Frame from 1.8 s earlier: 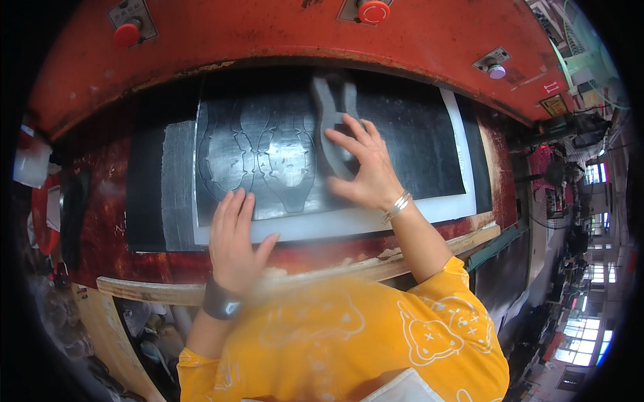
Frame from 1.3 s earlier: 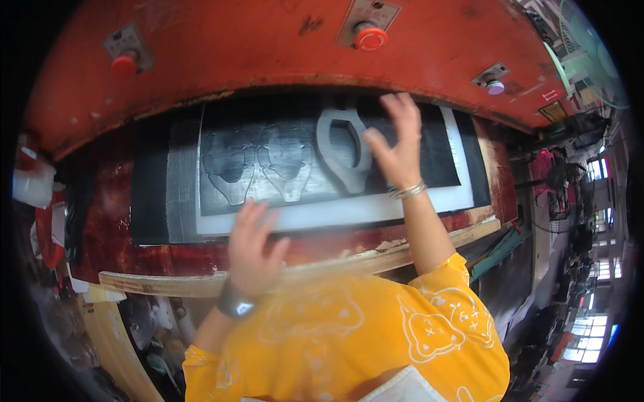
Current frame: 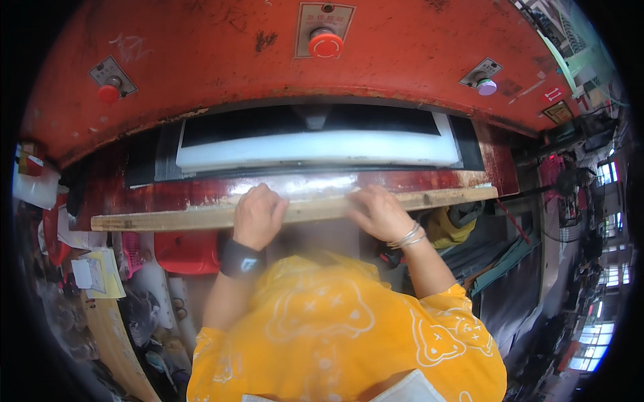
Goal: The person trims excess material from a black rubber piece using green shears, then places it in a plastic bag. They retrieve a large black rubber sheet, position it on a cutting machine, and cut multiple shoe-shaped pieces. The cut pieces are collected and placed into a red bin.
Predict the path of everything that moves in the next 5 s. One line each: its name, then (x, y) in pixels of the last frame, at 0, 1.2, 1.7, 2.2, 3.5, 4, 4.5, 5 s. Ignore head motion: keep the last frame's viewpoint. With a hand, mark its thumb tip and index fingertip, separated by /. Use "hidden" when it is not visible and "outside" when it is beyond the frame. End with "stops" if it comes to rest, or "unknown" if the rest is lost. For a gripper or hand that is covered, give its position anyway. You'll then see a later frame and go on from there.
grey metal cutting die: (315, 118) (363, 154) (365, 115) (365, 115) (408, 157) (420, 173) stops
red sliding table with wooden handle: (302, 189) (313, 257) (318, 183) (319, 181) (339, 278) (334, 243) (344, 229) (353, 219)
left hand: (284, 202)/(277, 205) (292, 253)/(287, 224) (305, 201)/(305, 193) (301, 193)/(296, 196) (306, 269)/(303, 244) (321, 264)/(324, 258) (312, 275)/(311, 273) (305, 263)/(296, 262)
right hand: (352, 210)/(351, 197) (366, 170)/(374, 132) (475, 84)/(503, 88) (373, 205)/(371, 187) (402, 197)/(405, 163) (504, 96)/(536, 105) (394, 260)/(397, 244) (395, 258)/(395, 243)

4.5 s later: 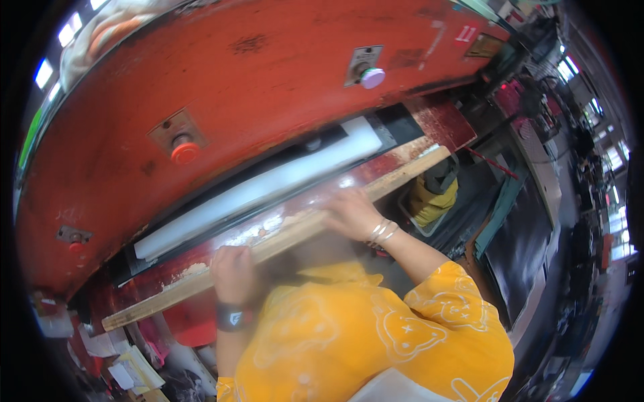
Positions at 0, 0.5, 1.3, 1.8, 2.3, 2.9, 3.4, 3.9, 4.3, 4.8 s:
grey metal cutting die: (313, 144) (313, 144) (326, 100) (386, 115) stops
large black rubber sheet: (247, 176) (247, 176) (268, 149) (285, 147) (295, 153) (294, 167) (267, 181) (278, 175) (257, 204) (272, 194)
red sliding table with wooden handle: (282, 216) (298, 206) (263, 246) stops
bunch of black shoe-shaped rubber cutouts: hidden hidden hidden hidden (351, 135) (300, 118) (237, 89) (275, 159) (200, 148) (185, 143)
left hand: (247, 257)/(247, 257) (242, 250)/(237, 254) (259, 221)/(249, 189) (259, 227)/(266, 207) (354, 174)/(365, 144) (297, 145)/(309, 126) (222, 82)/(220, 73) (271, 190)/(287, 165) (204, 171)/(206, 141) (183, 167)/(183, 138)
right hand: (327, 222)/(324, 207) (323, 219)/(322, 207) (339, 129)/(333, 107) (390, 178)/(388, 184) (374, 165)/(362, 167) (350, 185)/(345, 188) (344, 189)/(332, 190) (319, 197)/(303, 195) (279, 225)/(267, 224) (281, 220)/(265, 223)

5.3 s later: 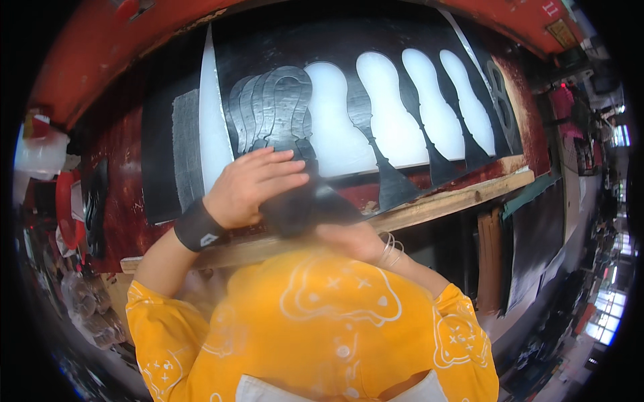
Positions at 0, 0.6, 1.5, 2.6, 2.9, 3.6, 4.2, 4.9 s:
large black rubber sheet: (357, 126) (363, 94) stops
bunch of black shoe-shaped rubber cutouts: (287, 141) (210, 95) (309, 132) (486, 155) (517, 219) (466, 192) (97, 255) (99, 208)
black rubber centre offcuts: hidden hidden hidden (483, 194) (506, 237) hidden hidden hidden
left hand: (266, 199)/(298, 173) (154, 107)/(153, 75) (275, 137)/(284, 124) (488, 188)/(482, 203) (508, 225)/(505, 221) (460, 209)/(454, 217) (88, 267)/(94, 259) (92, 230)/(85, 223)
right hand: (319, 224)/(302, 213) (348, 187)/(365, 84) (361, 133)/(350, 100) (468, 166)/(468, 152) (506, 242)/(504, 227) (517, 199)/(518, 192) (362, 188)/(350, 164) (380, 167)/(374, 162)

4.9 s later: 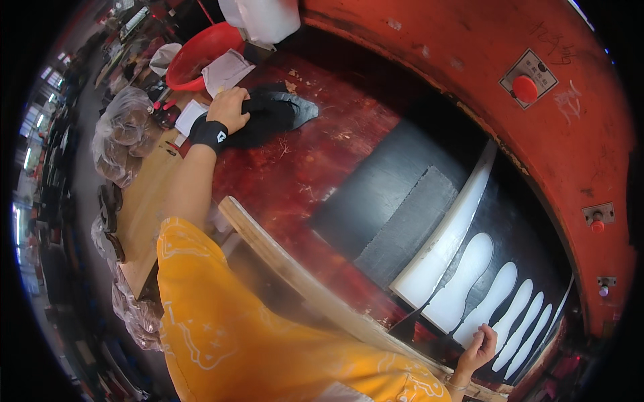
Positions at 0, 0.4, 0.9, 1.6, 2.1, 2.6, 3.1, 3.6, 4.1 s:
bunch of black shoe-shaped rubber cutouts: (272, 109) (245, 89) (280, 147) (455, 318) outside outside (390, 399) (411, 343) (408, 188)
stack of black rubber rings: (257, 129) (244, 115) (271, 158) (459, 311) outside outside (404, 373) (415, 330) (402, 200)
left hand: (243, 111)/(244, 98) (222, 103)/(225, 87) (268, 148)/(263, 132) (413, 308)/(418, 292) outside outside outside/(428, 385) (390, 345)/(385, 284) (398, 198)/(403, 171)
right hand: (482, 332)/(482, 327) (482, 332)/(481, 327) (480, 328)/(479, 322) (423, 348)/(521, 269) outside outside outside (392, 396)/(456, 343) (545, 341)/(550, 329)

